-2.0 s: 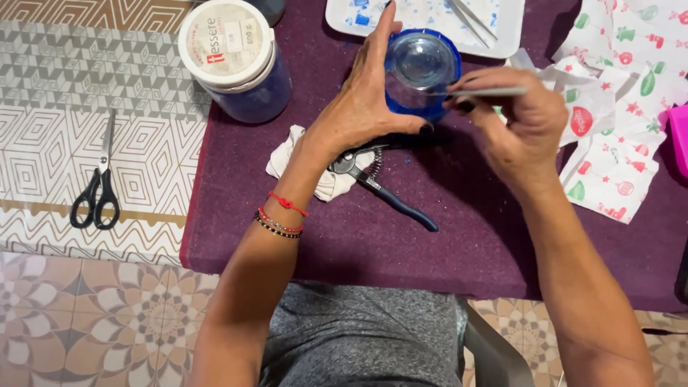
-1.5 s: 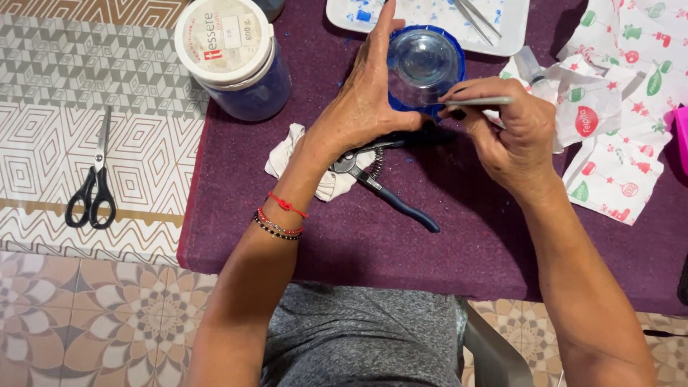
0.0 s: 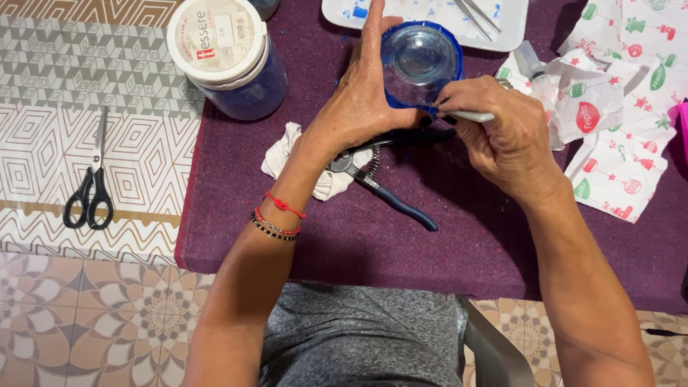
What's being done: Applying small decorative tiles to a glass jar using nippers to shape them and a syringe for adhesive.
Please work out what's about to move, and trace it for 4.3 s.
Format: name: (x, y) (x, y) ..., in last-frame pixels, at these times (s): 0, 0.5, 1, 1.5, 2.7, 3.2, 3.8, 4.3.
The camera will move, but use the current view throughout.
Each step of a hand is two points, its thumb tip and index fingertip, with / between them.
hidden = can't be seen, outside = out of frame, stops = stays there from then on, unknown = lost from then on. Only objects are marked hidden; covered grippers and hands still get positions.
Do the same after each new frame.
flat metal tweezers: (457, 113) (457, 115) (474, 108) (466, 114) (441, 140) (456, 128) (447, 137) (444, 132)
right hand: (453, 102)/(446, 106) (450, 102)/(446, 106) (457, 99)/(457, 100) (453, 104)/(453, 105) (430, 137)/(447, 145) (441, 122)/(455, 133) (429, 133)/(443, 138) (430, 127)/(444, 133)

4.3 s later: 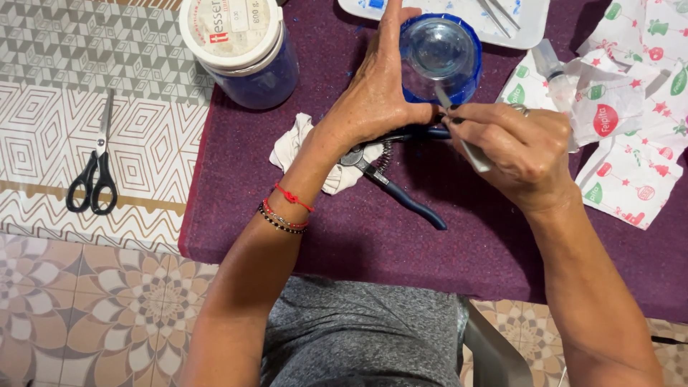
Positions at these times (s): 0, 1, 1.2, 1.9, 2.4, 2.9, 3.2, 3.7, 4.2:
flat metal tweezers: (461, 129) (459, 130) (455, 132) (453, 129) (457, 125) (519, 109) (534, 100) (567, 89) (647, 60)
left hand: (438, 113)/outside (431, 111)/outside (433, 111)/outside (441, 111)/(407, 4) (441, 113)/outside (437, 81)/(459, 52) (443, 77)/(441, 84) (451, 83)/(447, 89) (506, 133)/(484, 117)
right hand: (446, 123)/(461, 130) (446, 123)/(457, 129) (445, 120)/(460, 131) (449, 116)/(460, 128) (454, 115)/(465, 125) (496, 94)/(510, 108) (493, 86)/(508, 100) (517, 74)/(529, 86) (574, 43)/(606, 61)

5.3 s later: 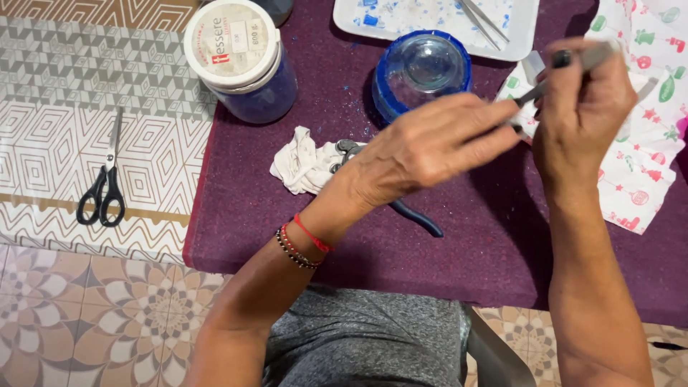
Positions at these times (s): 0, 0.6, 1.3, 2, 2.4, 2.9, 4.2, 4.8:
glass jar with blue mosaic tiles: (423, 75) (423, 75) (463, 90) (473, 94) (474, 94) (474, 79) (463, 84) (466, 88)
flat metal tweezers: (559, 75) (489, 166) stops
left hand: (493, 134)/(514, 130) (455, 127)/(371, 6) (448, 147)/(436, 21) (433, 145)/(469, 42) (432, 145)/(475, 46) (479, 134)/(459, 15) (443, 123)/(442, 3) (447, 131)/(441, 3)
right hand: (571, 50)/(551, 57) (498, 89)/(521, 30) (447, 151)/(515, 27) (451, 151)/(491, 43) (456, 156)/(494, 44) (430, 132)/(533, 60) (481, 104)/(476, 100) (475, 116)/(477, 104)

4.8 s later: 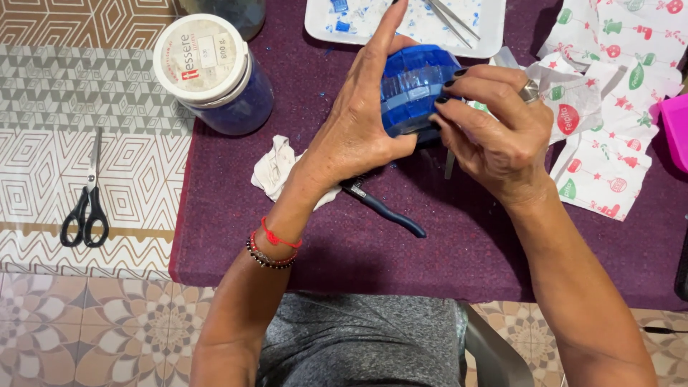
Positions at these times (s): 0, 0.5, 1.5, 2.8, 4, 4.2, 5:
left hand: (419, 133)/(396, 10) (417, 134)/(389, 8) (423, 128)/(390, 12) (430, 122)/(383, 13) (428, 132)/(394, 19) stops
right hand: (439, 117)/(441, 105) (451, 115)/(436, 120) (439, 104)/(443, 98) (437, 131)/(420, 119) (432, 120)/(440, 100) (433, 122)/(439, 101) (449, 117)/(449, 103)

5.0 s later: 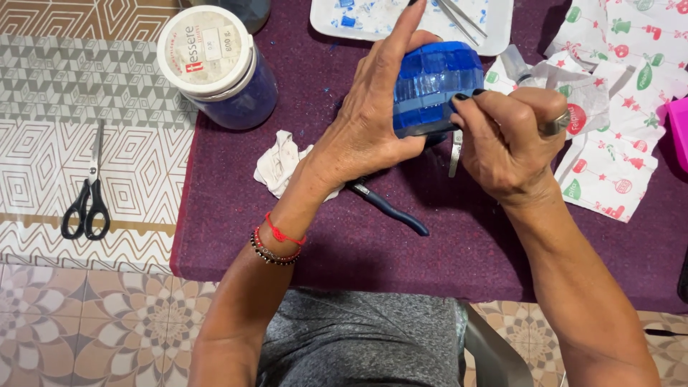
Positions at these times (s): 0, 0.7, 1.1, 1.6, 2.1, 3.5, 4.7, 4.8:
glass jar with blue mosaic tiles: (435, 89) (437, 90) (436, 89) (432, 84) (417, 78) (419, 79) (410, 79) (411, 77)
small blue glass tile: hidden hidden hidden (471, 124) (487, 71) (492, 62) (470, 72) (455, 88)
left hand: (435, 129)/(414, 13) (425, 131)/(423, 16) (429, 128)/(420, 19) (427, 123)/(414, 16) (416, 109)/outside (394, 122)/(420, 20) (373, 80)/(424, 61) (377, 78)/(423, 70)
right hand: (459, 113)/(458, 98) (471, 105)/(472, 92) (460, 105)/(465, 92) (480, 137)/(479, 108) (502, 58)/(489, 67) (509, 55)/(493, 57) (478, 76)/(475, 63) (463, 91)/(463, 77)

